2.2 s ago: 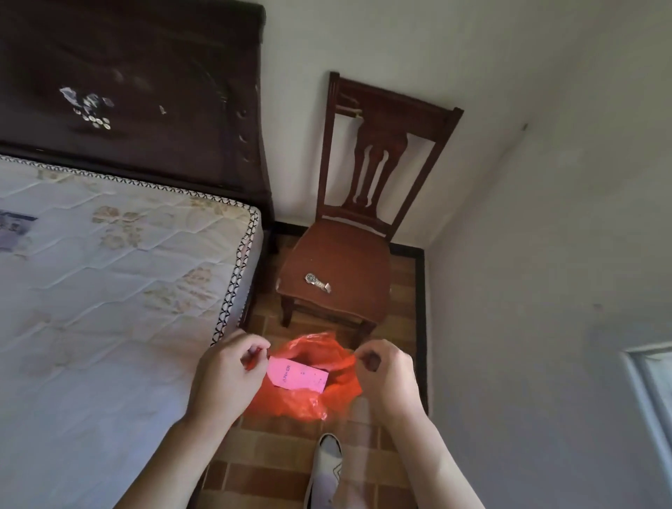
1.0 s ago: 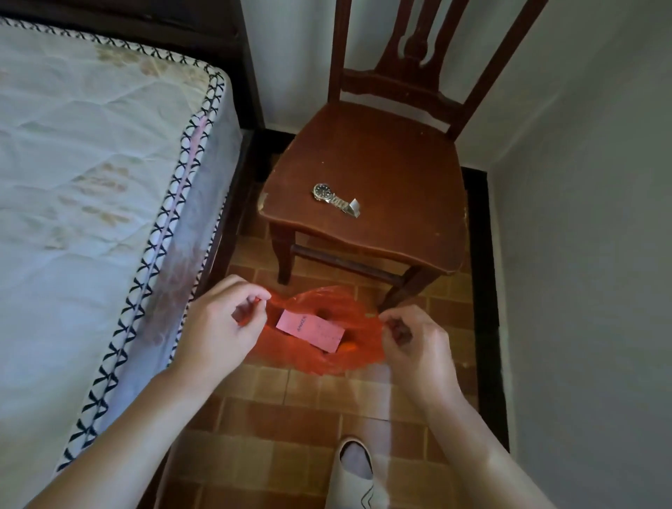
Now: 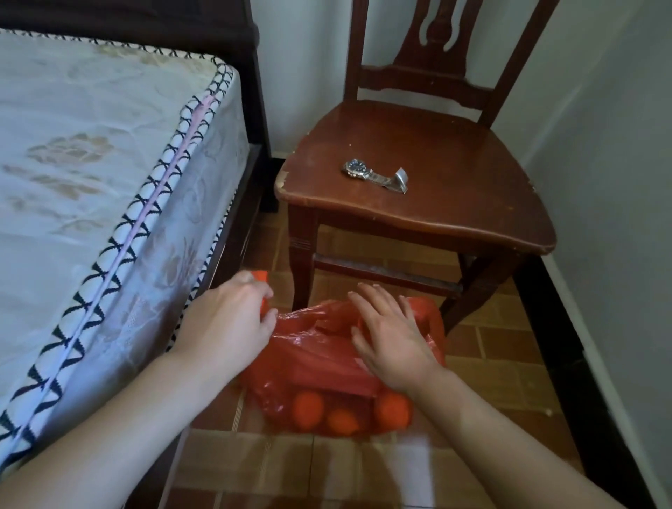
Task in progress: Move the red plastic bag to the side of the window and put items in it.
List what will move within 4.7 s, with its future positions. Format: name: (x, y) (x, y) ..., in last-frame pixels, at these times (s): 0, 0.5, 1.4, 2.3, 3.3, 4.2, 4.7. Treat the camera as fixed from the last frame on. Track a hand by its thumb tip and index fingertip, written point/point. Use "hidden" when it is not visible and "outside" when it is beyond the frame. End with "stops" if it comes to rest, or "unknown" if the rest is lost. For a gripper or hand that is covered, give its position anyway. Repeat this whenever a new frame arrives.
red plastic bag: (336, 367) (348, 375) (345, 376) (328, 396) (350, 379) (354, 392) (353, 397)
left hand: (273, 303)/(271, 289) (260, 323)/(267, 280) (300, 355)/(320, 316) (270, 354)/(312, 327) (296, 354)/(321, 341) (309, 394)/(339, 363) (308, 388)/(320, 347)
right hand: (355, 325)/(351, 289) (367, 345)/(372, 311) (333, 395)/(343, 339) (302, 475)/(303, 452) (369, 366)/(365, 342) (347, 415)/(353, 350) (314, 487)/(309, 421)

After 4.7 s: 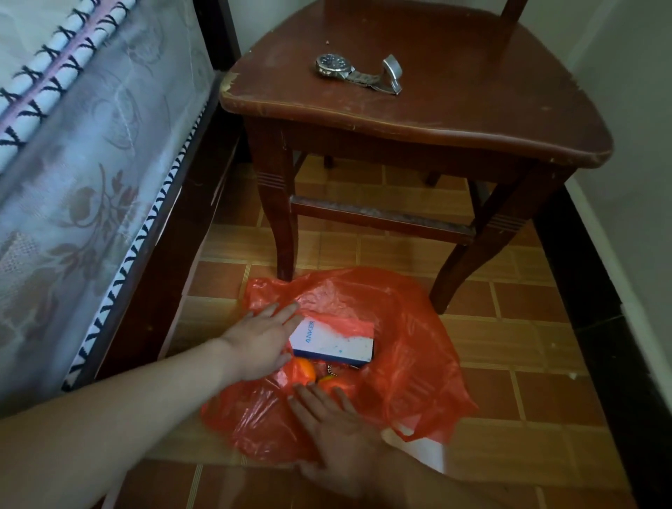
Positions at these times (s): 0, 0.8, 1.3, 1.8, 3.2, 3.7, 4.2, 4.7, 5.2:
red plastic bag: (341, 362) (343, 352) (341, 347) (343, 348) (343, 348) (339, 347) (335, 343) (342, 349) (339, 347)
silver metal wristwatch: (358, 75) (358, 75) (358, 75) (358, 75) (367, 178) (362, 320) (336, 308) (347, 311) (347, 311)
left hand: (291, 352)/(304, 307) (305, 317)/(310, 275) (283, 321)/(287, 274) (313, 289)/(309, 261) (327, 250)/(324, 212) (312, 322)/(317, 293) (294, 325)/(298, 296) (318, 328)/(324, 305) (321, 333)/(324, 311)
right hand: (296, 461)/(291, 389) (314, 376)/(291, 334) (378, 328)/(381, 297) (362, 292)/(354, 254) (394, 190)/(390, 177) (379, 323)/(373, 315) (354, 323)/(342, 311) (380, 328)/(370, 316) (437, 308)/(443, 278)

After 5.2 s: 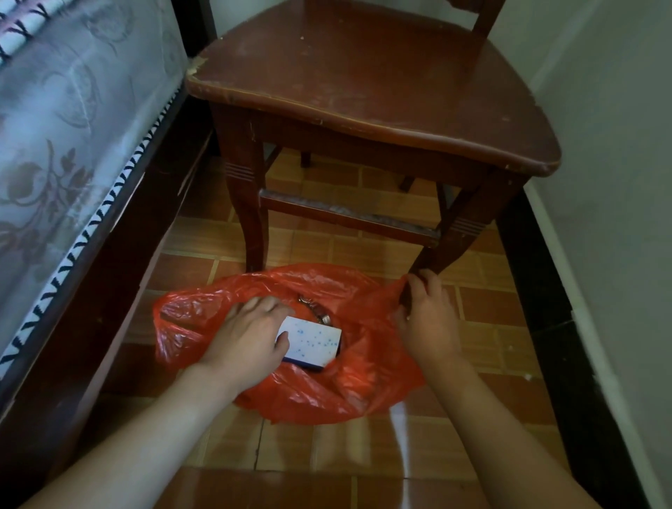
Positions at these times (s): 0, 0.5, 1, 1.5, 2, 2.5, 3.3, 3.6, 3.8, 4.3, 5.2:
red plastic bag: (302, 344) (287, 347) (270, 345) (284, 343) (255, 307) hidden hidden hidden hidden hidden hidden
left hand: (285, 329)/(290, 307) (237, 327)/(241, 325) (203, 320)/(189, 291) (181, 337)/(172, 313) (178, 264)/(195, 248) unknown
right hand: (402, 308)/(410, 279) (343, 310)/(334, 297) (265, 317)/(263, 306) (290, 319)/(287, 311) (357, 272)/(347, 266) unknown

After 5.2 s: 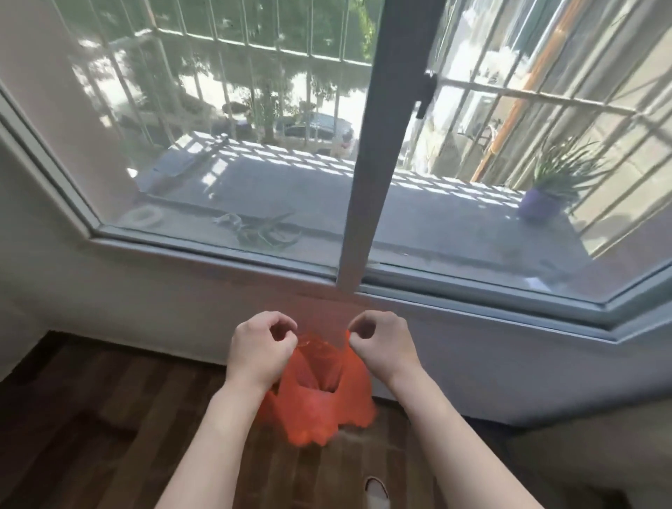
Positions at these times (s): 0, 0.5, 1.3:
red plastic bag: (318, 392) (399, 387) (378, 399)
left hand: (288, 337)/(296, 333) (376, 379)/(382, 376) (365, 396)/(372, 394)
right hand: (356, 337)/(348, 335) (424, 384)/(419, 383) (404, 404)/(395, 396)

